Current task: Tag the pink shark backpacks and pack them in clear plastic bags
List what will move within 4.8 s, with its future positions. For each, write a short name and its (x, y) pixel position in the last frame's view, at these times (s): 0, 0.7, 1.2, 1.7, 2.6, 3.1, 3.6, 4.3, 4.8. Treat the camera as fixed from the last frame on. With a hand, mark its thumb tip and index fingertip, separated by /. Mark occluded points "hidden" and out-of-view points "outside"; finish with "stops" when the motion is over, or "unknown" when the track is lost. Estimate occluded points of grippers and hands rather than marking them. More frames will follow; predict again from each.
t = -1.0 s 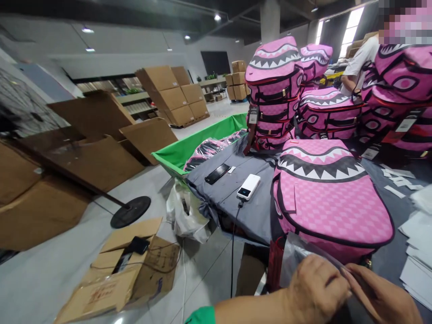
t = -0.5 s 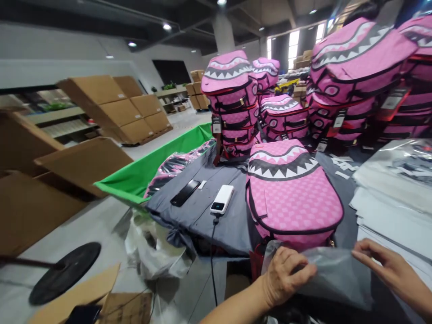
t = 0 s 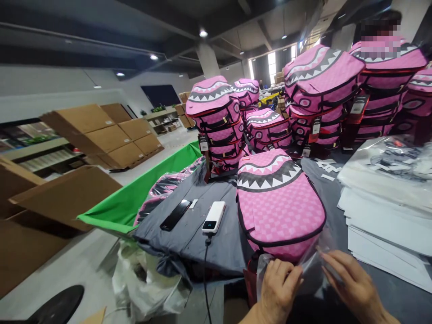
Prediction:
pink shark backpack: (279, 205) (279, 205) (279, 205) (281, 194) (278, 192) (284, 196) (288, 205) stops
translucent plastic handle wrap: (304, 268) (302, 270) (303, 270) (309, 257) (292, 221) (299, 243) (301, 268) (302, 274) (299, 275)
left hand: (301, 276)/(301, 270) (295, 276)/(289, 271) (297, 281)/(287, 271) (280, 267)/(274, 245) (255, 214)/(273, 218) (268, 236)/(277, 231) (293, 283)/(279, 270) (286, 276)/(284, 279) (285, 284)/(279, 280)
right hand: (332, 264)/(324, 256) (323, 259)/(315, 266) (321, 255)/(319, 266) (325, 238)/(319, 222) (312, 239)/(313, 218) (324, 235)/(319, 236) (320, 263)/(307, 250) (313, 252)/(314, 264) (314, 253)/(318, 263)

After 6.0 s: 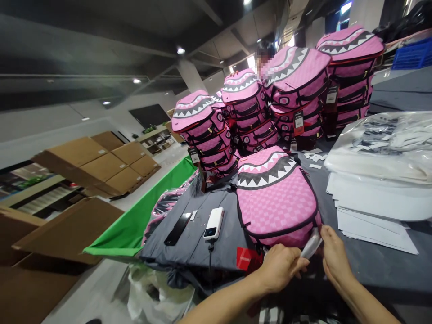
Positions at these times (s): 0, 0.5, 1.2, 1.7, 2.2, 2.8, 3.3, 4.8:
pink shark backpack: (277, 198) (277, 198) (277, 198) (277, 198) (277, 198) (277, 198) (277, 198) (287, 195)
translucent plastic handle wrap: (311, 246) (299, 256) (317, 248) (325, 238) (327, 242) (323, 241) (323, 239) (313, 246)
piece of clear tape: hidden hidden hidden hidden outside (322, 261) (316, 252) hidden
left hand: (308, 261)/(305, 270) (289, 255)/(291, 249) (324, 256)/(314, 258) (318, 253)/(317, 267) (317, 258)/(316, 268) (321, 261)/(314, 264) (316, 256)/(319, 259) (261, 207)/(250, 201)
right hand: (320, 223)/(319, 234) (305, 251)/(307, 247) (315, 238)/(306, 236) outside outside (324, 261)/(322, 269) (305, 252)/(305, 248) (327, 214)/(325, 215)

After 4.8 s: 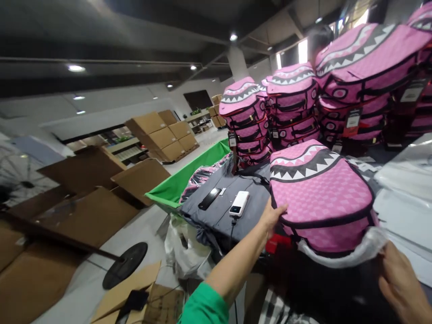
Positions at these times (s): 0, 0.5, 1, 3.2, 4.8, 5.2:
pink shark backpack: (321, 198) (319, 203) (305, 196) stops
translucent plastic handle wrap: (341, 257) (341, 257) (289, 256) (285, 249) stops
red and black hang tags: (277, 245) hidden hidden (340, 300) (351, 309) (357, 304)
small clear plastic bag: hidden hidden hidden (380, 283) (409, 317) (367, 291)
right hand: (371, 231)/(365, 232) (265, 217)/(260, 211) (385, 243)/(397, 250) (368, 264)/(368, 270) (367, 290)/(388, 304) (329, 244)/(344, 259)

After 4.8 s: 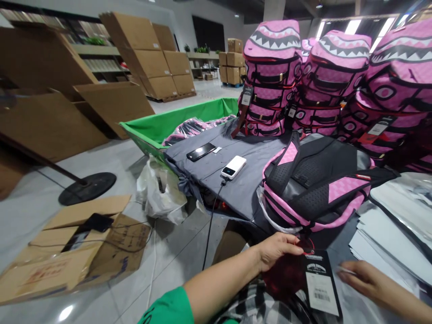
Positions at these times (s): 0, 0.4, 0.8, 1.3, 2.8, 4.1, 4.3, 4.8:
red and black hang tags: (319, 283) (319, 279) (308, 256) (310, 264) (306, 263) (315, 266) stops
small clear plastic bag: (358, 297) (339, 275) (317, 251) (314, 254) (311, 248) (315, 254) (316, 252) (326, 270)
left hand: (305, 253)/(306, 249) (321, 264)/(314, 271) (297, 253)/(289, 243) (306, 240)/(297, 230) (306, 235)/(295, 229) (313, 235)/(316, 231) (314, 238)/(313, 232) (314, 240)/(308, 240)
right hand: (332, 272)/(342, 285) (320, 230)/(323, 245) (315, 237)/(314, 238) (315, 237)/(314, 239) (312, 235)/(315, 233) (314, 233)/(314, 242) (324, 238)/(324, 238) unknown

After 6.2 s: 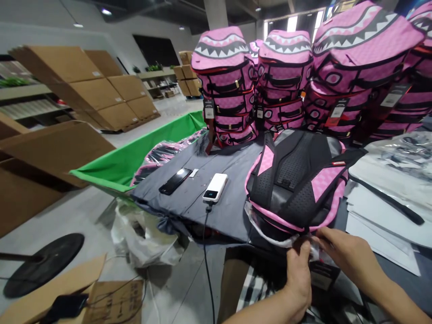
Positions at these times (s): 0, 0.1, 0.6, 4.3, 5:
left hand: (308, 238)/(306, 234) (309, 238)/(306, 233) (312, 237)/(309, 233) (289, 143)/(281, 145) (340, 167)/(336, 155)
right hand: (319, 236)/(318, 241) (320, 237)/(319, 241) (315, 240)/(312, 241) (329, 185)/(325, 184) (353, 143)/(353, 148)

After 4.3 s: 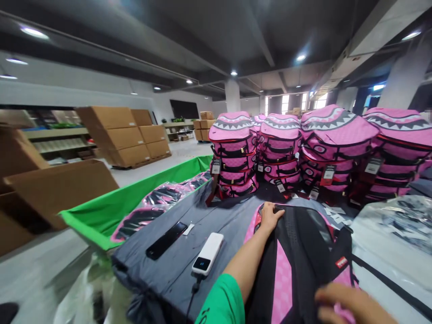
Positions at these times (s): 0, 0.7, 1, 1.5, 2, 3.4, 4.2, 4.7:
pink shark backpack: (300, 265) (299, 259) (302, 259) (298, 267) (293, 263) (295, 282) (297, 265) (292, 263)
left hand: (286, 206)/(279, 207) (340, 240)/(334, 224) (337, 234)/(340, 224) (324, 277)/(331, 273) (311, 296)/(293, 297) (283, 239)/(277, 222) (288, 239)/(288, 228) (287, 236)/(286, 221)
right hand: (331, 270)/(327, 263) (345, 219)/(347, 221) (336, 233)/(341, 230) (317, 209)/(322, 207) (302, 210)/(304, 207) (298, 226)/(295, 223) (253, 222)/(254, 218) (265, 216)/(265, 212)

